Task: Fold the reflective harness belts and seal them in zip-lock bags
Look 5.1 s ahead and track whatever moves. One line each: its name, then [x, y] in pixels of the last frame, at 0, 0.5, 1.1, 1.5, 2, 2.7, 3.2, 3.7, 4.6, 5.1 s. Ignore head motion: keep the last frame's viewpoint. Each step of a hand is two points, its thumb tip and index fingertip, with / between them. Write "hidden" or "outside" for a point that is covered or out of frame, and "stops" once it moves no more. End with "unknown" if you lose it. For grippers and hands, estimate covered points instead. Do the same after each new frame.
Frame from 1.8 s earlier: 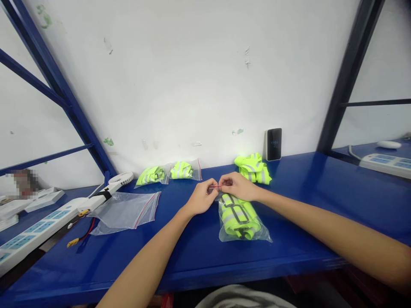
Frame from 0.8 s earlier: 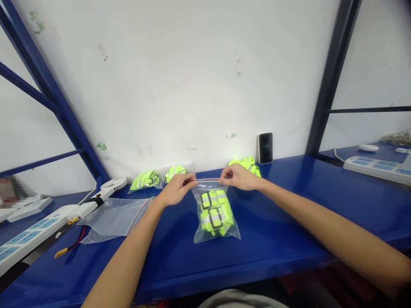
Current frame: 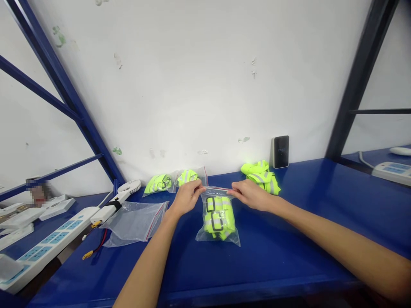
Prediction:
zip-lock bag with folded harness: [218, 216] [219, 219] [217, 176] stops
neon reflective harness belt: [264, 181] [264, 181] [264, 181] [264, 181] [241, 201] [235, 209] [236, 204] [230, 203] [239, 208] [240, 207]
empty clear zip-lock bag: [135, 221] [135, 221] [135, 221] [136, 212] [159, 219] [167, 220] stops
left hand: [205, 188]/[201, 195] [203, 193]/[205, 193] [168, 194]/[163, 199] [151, 213]/[148, 222] [206, 213]/[201, 215] [235, 211]/[234, 200] [226, 193]/[224, 187] [207, 194]/[213, 181] [222, 199]/[224, 199] [222, 207]/[225, 196]
right hand: [229, 191]/[239, 198] [240, 217]/[214, 211] [223, 181]/[216, 171] [234, 182]/[228, 168] [244, 207]/[236, 192] [238, 216]/[231, 196] [247, 199]/[249, 199] [242, 207]/[240, 204] [247, 210]/[231, 189] [246, 201]/[232, 188]

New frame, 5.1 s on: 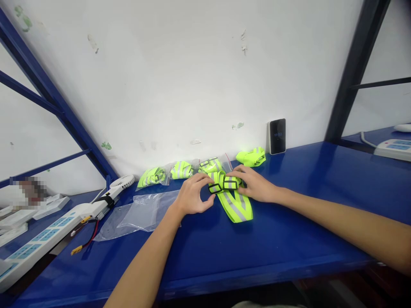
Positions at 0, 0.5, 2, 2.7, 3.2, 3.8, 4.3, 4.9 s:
neon reflective harness belt: [231, 193] [226, 199] [236, 210] [233, 211] [237, 215] [234, 215] [234, 216] [239, 216]
left hand: [213, 195]/[216, 184] [214, 184]/[211, 166] unknown
right hand: [239, 188]/[224, 176] [234, 183]/[225, 177] [236, 175]/[236, 180] [229, 187]/[223, 172] [231, 178]/[226, 177] [229, 187]/[226, 178] [228, 185]/[228, 189] [229, 184]/[231, 189]

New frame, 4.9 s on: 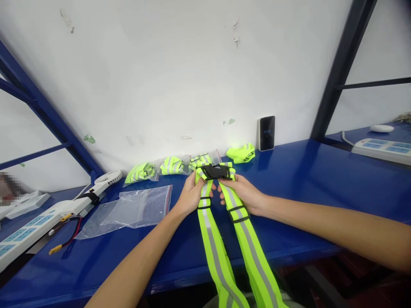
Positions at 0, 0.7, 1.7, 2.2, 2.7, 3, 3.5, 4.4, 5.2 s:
left hand: [210, 175]/[209, 178] [213, 178]/[210, 177] [208, 182]/[214, 177] [210, 182]/[216, 178] [215, 179]/[218, 175] [215, 180]/[219, 177] [213, 179]/[211, 172] stops
right hand: [217, 180]/[218, 185] [220, 177]/[223, 184] [215, 182]/[215, 179] [215, 182]/[215, 182] [217, 180]/[214, 178] [217, 185]/[218, 180] [218, 182]/[212, 173] [217, 182]/[218, 175] [213, 185]/[212, 174]

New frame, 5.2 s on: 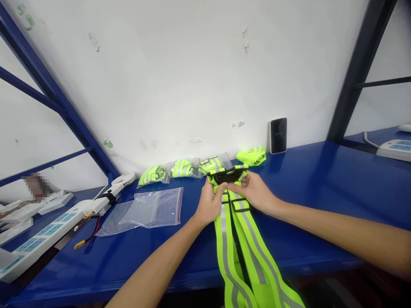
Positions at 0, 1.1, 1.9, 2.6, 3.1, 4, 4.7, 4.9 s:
left hand: [224, 183]/[224, 176] [222, 190]/[216, 176] [214, 181]/[221, 176] [223, 183]/[225, 177] [218, 180]/[213, 166] [217, 181]/[215, 171] [229, 194]/[225, 176] [226, 185]/[214, 167]
right hand: [225, 188]/[224, 177] [232, 180]/[225, 173] [231, 187]/[225, 172] [231, 183]/[230, 162] [228, 185]/[223, 180] [239, 175]/[223, 175] [230, 183]/[230, 163] [230, 184]/[228, 169]

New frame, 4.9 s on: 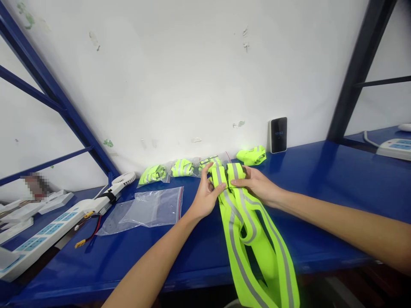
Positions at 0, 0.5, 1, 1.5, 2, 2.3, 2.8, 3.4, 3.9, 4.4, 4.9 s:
neon reflective harness belt: [241, 210] [237, 209] [236, 210] [237, 210] [239, 209] [244, 209] [240, 213] [237, 208] [238, 207] [236, 209] [229, 196]
left hand: [226, 184]/[214, 166] [225, 185]/[219, 171] [220, 184]/[219, 177] [218, 182]/[220, 175] [223, 194]/[217, 170] [226, 204]/[218, 180] [230, 194]/[224, 177] [216, 182]/[216, 173] [221, 187]/[220, 176] [227, 193]/[219, 173] [217, 181]/[206, 167]
right hand: [230, 183]/[228, 168] [229, 186]/[229, 174] [230, 177]/[224, 175] [231, 181]/[228, 166] [229, 190]/[221, 175] [230, 195]/[224, 173] [225, 196]/[221, 174] [230, 184]/[228, 196] [228, 191]/[241, 191] [235, 194]/[234, 194] [233, 185]/[227, 177]

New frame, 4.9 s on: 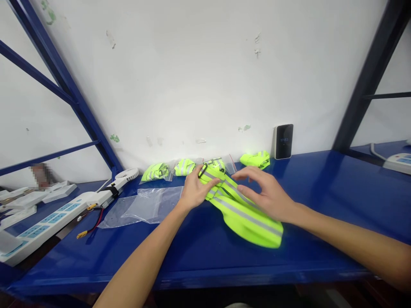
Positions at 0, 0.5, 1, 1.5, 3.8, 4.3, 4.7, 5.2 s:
neon reflective harness belt: [232, 198] [231, 181] [231, 184] [227, 187] [228, 204] [233, 192] [231, 197] [234, 201]
left hand: [221, 183]/[211, 168] [222, 171]/[216, 165] [228, 177]/[220, 170] [227, 186]/[221, 171] [207, 164]/[216, 169] [228, 185]/[229, 176] [230, 191]/[231, 185] [231, 195]/[237, 191]
right hand: [237, 187]/[231, 179] [229, 200]/[226, 190] [227, 201]/[233, 191] [237, 174]/[227, 174] [231, 185]/[226, 175] [237, 175]/[232, 167] [236, 181]/[230, 170] [235, 184]/[230, 172]

